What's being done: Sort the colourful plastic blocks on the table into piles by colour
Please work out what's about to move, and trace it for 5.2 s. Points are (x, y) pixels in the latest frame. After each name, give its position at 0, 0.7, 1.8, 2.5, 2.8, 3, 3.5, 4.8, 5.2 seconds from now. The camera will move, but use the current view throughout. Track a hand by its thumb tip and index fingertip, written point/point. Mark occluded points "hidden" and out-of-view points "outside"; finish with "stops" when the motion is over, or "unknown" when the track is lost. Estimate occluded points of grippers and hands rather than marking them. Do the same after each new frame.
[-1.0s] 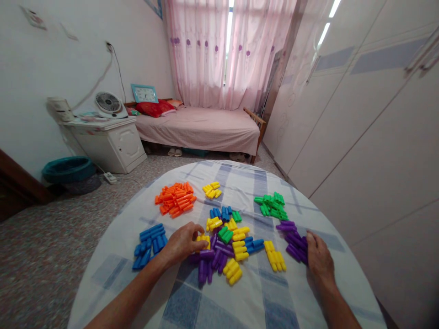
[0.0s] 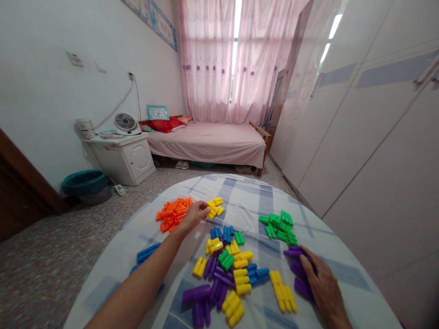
bunch of green blocks: (279, 227) (279, 227) (260, 215) (256, 215) (252, 216) stops
left hand: (211, 210)/(211, 210) (251, 228)/(257, 221) (291, 229)/(294, 221) (260, 227)/(260, 220) (213, 240)/(215, 234) (208, 248)/(210, 238) (210, 250)/(212, 240) (220, 286)/(219, 284) (221, 275)/(224, 277)

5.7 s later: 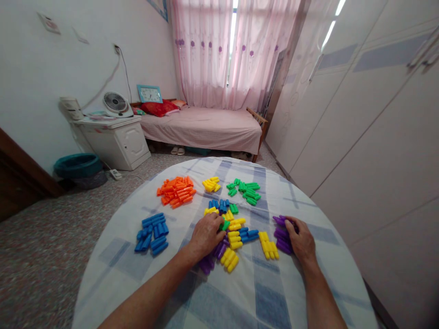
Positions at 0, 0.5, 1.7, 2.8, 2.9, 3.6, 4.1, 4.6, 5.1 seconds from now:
green triple block: (225, 225) (230, 209) hidden hidden hidden hidden hidden hidden hidden
long blue double block: (249, 235) (249, 235) (249, 235) (252, 231) (242, 225) (166, 224) stops
purple double block: (206, 264) (206, 264) (206, 264) (206, 264) (206, 264) (206, 264) (204, 263) (309, 229) (300, 232)
left hand: (223, 232)/(224, 229) (228, 217)/(229, 213) (210, 214)/(212, 217) (248, 231)/(247, 230) (236, 225)/(235, 225) (171, 222)/(173, 216) (194, 235)/(198, 230) (195, 231)/(199, 231) (194, 231)/(199, 223)
right hand: (288, 221)/(285, 218) (288, 221)/(285, 218) (260, 228)/(260, 220) (291, 222)/(288, 218) (290, 222)/(287, 218) (267, 225)/(268, 215) (208, 268)/(204, 265) (306, 229)/(308, 224) (263, 235)/(262, 224)

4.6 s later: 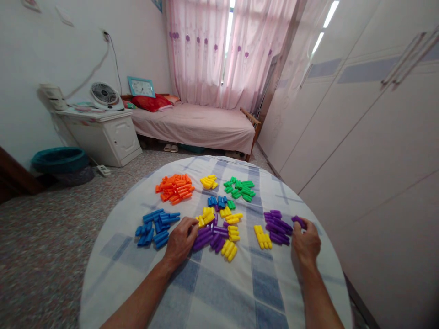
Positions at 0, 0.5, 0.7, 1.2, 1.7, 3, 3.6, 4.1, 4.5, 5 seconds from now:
yellow triple block: (234, 233) (234, 233) (234, 232) (245, 250) (239, 282) stops
large stepped yellow block: (263, 238) (263, 238) (263, 238) (263, 238) (260, 236) (258, 264) stops
yellow triple block: (229, 250) (229, 250) (229, 250) (229, 250) (229, 250) (229, 250) (235, 251) (235, 261) stops
long yellow double block: (234, 218) (234, 218) (234, 218) (234, 218) (234, 218) (234, 218) (234, 218) (233, 218) (248, 228) (246, 271)
right hand: (296, 222)/(298, 218) (260, 227)/(259, 218) (233, 238)/(232, 226) (242, 256)/(238, 239) (253, 242)/(253, 228) (262, 241)/(258, 234) (234, 260)/(232, 246) (237, 224)/(232, 214) (250, 227)/(245, 225) (245, 254)/(240, 249)

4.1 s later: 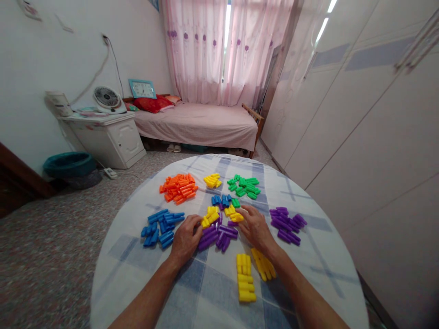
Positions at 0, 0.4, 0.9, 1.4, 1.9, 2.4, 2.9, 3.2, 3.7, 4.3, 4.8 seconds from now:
long yellow double block: (237, 217) (253, 226) (253, 270) stops
long purple single block: (228, 230) (228, 230) (228, 230) (228, 230) (271, 200) stops
small purple single block: (233, 224) (233, 224) (233, 224) (233, 224) (233, 224) (232, 223) (271, 199) (281, 201) (285, 201) hidden hidden
short purple double block: (223, 242) (223, 242) (223, 242) (223, 242) (223, 242) (223, 242) (223, 242) (223, 242) (223, 244) (283, 199) (280, 201)
left hand: (201, 226)/(205, 221) (201, 226)/(206, 221) (201, 226)/(205, 221) (201, 226)/(205, 221) (201, 226)/(206, 221) (201, 226)/(206, 221) (210, 212)/(214, 207) (207, 208)/(213, 206) (207, 207)/(215, 207) stops
right hand: (242, 222)/(236, 212) (255, 225)/(249, 223) (250, 253)/(245, 248) (232, 239)/(228, 230) (275, 204)/(274, 200) (238, 225)/(234, 219) (269, 203)/(267, 201) (281, 203)/(281, 201) (226, 255)/(217, 238) (280, 202)/(283, 196) (297, 206)/(294, 203)

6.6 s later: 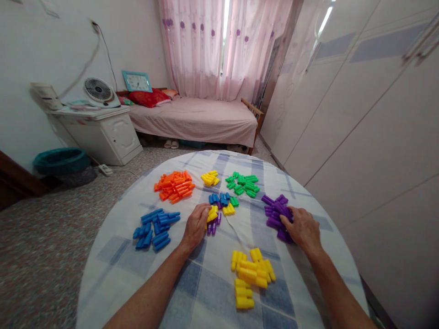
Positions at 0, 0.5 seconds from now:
right hand: (283, 214)/(288, 208) (230, 215)/(232, 206)

